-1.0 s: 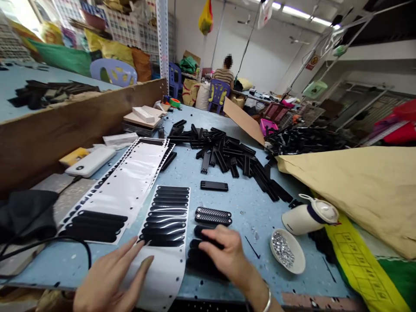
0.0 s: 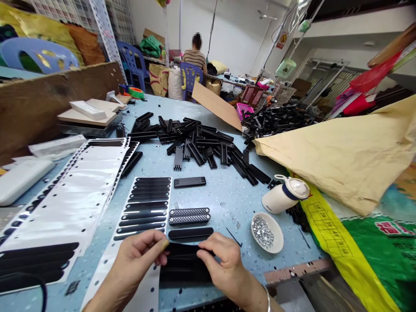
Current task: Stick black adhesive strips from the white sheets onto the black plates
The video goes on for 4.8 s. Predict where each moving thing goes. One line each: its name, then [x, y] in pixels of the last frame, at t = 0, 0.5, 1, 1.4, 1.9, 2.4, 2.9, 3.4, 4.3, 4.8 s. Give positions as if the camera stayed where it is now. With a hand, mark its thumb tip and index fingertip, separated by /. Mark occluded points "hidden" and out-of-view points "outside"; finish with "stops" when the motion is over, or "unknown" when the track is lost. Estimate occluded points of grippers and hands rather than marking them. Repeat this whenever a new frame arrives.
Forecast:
black patterned plate: [189, 219] [189, 219] [189, 219] [189, 230] [186, 231] [185, 232] [186, 232] [186, 232] [191, 229] [187, 232]
black adhesive strip: [184, 250] [192, 235] [204, 230] [201, 229] [186, 229] [185, 230] [186, 230] [186, 231] [191, 228] [187, 231]
left hand: [172, 239]/[169, 248] [169, 232]/[169, 231] [168, 236]/[171, 232] [167, 230]/[173, 224] [166, 232]/[172, 228] [167, 232]/[172, 228] [169, 230]/[175, 229] [170, 230]/[174, 230] [170, 229]/[174, 229] [114, 268]/[122, 252]
right hand: [198, 253]/[194, 249] [207, 241]/[204, 239] [209, 233]/[207, 230] [208, 229]/[207, 229] [197, 229]/[195, 226] [196, 230]/[194, 227] [195, 230]/[193, 226] [197, 229]/[195, 223] [214, 216]/[211, 216] [185, 244]/[176, 242]

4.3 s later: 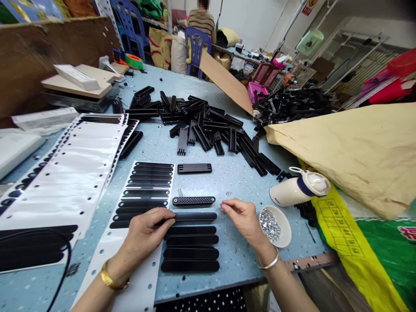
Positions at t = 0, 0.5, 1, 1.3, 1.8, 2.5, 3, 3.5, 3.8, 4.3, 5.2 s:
white backing sheet with many black strips: [135, 229] [135, 229] [122, 272] [119, 294] [103, 304] [111, 230] stops
black patterned plate: [194, 201] [194, 201] [194, 201] [194, 201] [194, 201] [194, 201] [194, 201] [187, 204] stops
black adhesive strip: [130, 224] [130, 224] [130, 224] [121, 301] [136, 265] [177, 248] [195, 210] [188, 203] stops
left hand: [172, 219]/[175, 218] [110, 258]/[118, 242] outside outside outside [167, 254]/[164, 261] [168, 211]/[167, 206] [171, 205]/[174, 199] stops
right hand: [219, 207]/[216, 206] [189, 238]/[178, 236] outside outside [107, 277]/[101, 294] [175, 269]/[172, 267] [211, 219]/[203, 213] [200, 202]/[193, 199] [199, 202]/[193, 199] [198, 202]/[192, 202] [196, 205]/[193, 199]

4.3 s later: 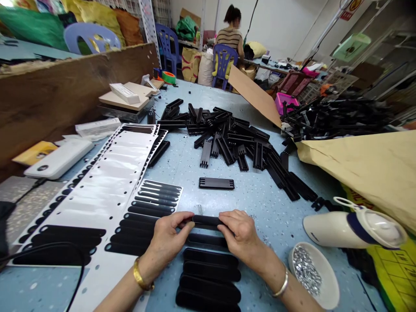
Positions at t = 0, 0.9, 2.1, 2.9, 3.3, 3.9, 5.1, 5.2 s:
black patterned plate: [206, 222] [207, 222] [214, 220] [215, 218] [217, 232] [213, 233] [210, 233] [211, 220]
black patterned plate: [207, 240] [207, 240] [207, 240] [207, 240] [216, 245] [212, 248] [212, 243] [211, 233]
black patterned plate: [210, 257] [210, 257] [210, 257] [210, 257] [213, 254] [211, 257] [210, 253] [210, 242]
black patterned plate: [211, 271] [211, 271] [211, 271] [211, 271] [211, 271] [211, 271] [211, 264] [211, 251]
black patterned plate: [210, 288] [210, 288] [210, 288] [210, 288] [210, 288] [209, 285] [209, 275] [208, 265]
black patterned plate: [208, 302] [208, 302] [208, 302] [208, 302] [208, 302] [205, 284] [199, 289] [205, 296]
black adhesive strip: [207, 240] [207, 240] [207, 240] [207, 240] [215, 245] [212, 246] [211, 243] [209, 233]
black adhesive strip: [206, 220] [208, 220] [216, 221] [216, 220] [218, 237] [216, 243] [215, 234] [215, 219]
left hand: [193, 221]/[195, 214] [194, 220]/[199, 216] [213, 223]/[212, 210] [215, 221]/[215, 217] [212, 230]/[214, 234] [178, 304]/[202, 237] [191, 243]/[191, 246] [193, 228]/[190, 237]
right hand: [221, 223]/[215, 222] [218, 226]/[216, 218] [225, 224]/[227, 218] [226, 207]/[226, 220] [230, 226]/[227, 236] outside/[232, 248] [237, 239]/[238, 257] [231, 221]/[236, 244]

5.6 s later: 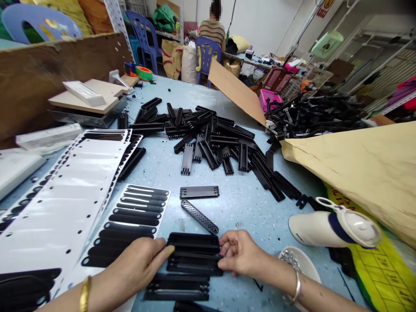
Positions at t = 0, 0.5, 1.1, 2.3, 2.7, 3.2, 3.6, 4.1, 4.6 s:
black patterned plate: [194, 239] [195, 231] [199, 238] [203, 226] stops
black patterned plate: [194, 250] [194, 242] [192, 262] [198, 254] stops
black patterned plate: [194, 265] [190, 264] [183, 284] [200, 244] stops
black patterned plate: [178, 287] [178, 287] [178, 287] [178, 287] [199, 286] [199, 261] stops
black patterned plate: [196, 308] [196, 308] [196, 308] [196, 308] [196, 308] outside [196, 258] [197, 268] [192, 281]
left hand: [175, 248]/[161, 265] [179, 238]/[180, 240] [162, 272]/[170, 271] [173, 275]/[175, 267] [169, 311]/[181, 295] outside [160, 303]/[168, 292] [163, 303]/[153, 311] outside/[166, 292]
right hand: [216, 266]/[218, 250] [211, 230]/[207, 224] [218, 277]/[211, 266] [227, 281]/[226, 268] outside/[221, 304] outside [217, 305]/[218, 305] [224, 297]/[225, 292] [213, 299]/[215, 303]

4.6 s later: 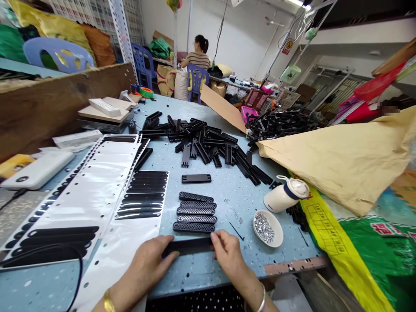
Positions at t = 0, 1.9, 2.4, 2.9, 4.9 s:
white backing sheet with many black strips: [133, 230] [142, 266] outside outside [165, 174]
black patterned plate: [192, 246] [195, 259] stops
right hand: [209, 237]/[210, 244] [132, 288]/[126, 276] outside outside unknown

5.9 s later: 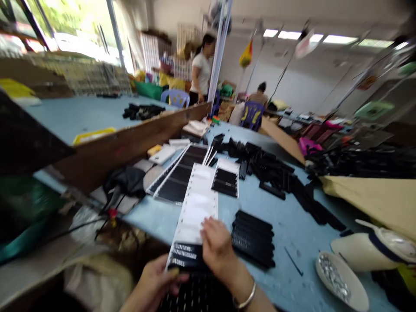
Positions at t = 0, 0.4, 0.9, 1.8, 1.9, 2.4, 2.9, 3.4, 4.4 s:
white backing sheet with a few black strips: [196, 217] [198, 216] [198, 212] [191, 197] stops
black patterned plate: [252, 254] [252, 254] [252, 254] [252, 254] [252, 254] [252, 254] [253, 247] [248, 261] [244, 261]
black adhesive strip: [185, 263] [185, 263] [195, 247] [272, 249] [261, 262] [260, 264] [261, 249] [255, 254] [246, 252]
left hand: [183, 271]/[185, 263] [176, 259]/[181, 259] [188, 250]/[193, 246] unknown
right hand: [205, 235]/[197, 230] [203, 249]/[195, 246] [190, 250]/[187, 241] [258, 248]/[256, 239] [250, 261]/[247, 254] [271, 280]/[265, 268] [279, 262]/[277, 257] [268, 266]/[264, 257] [258, 262]/[254, 256]

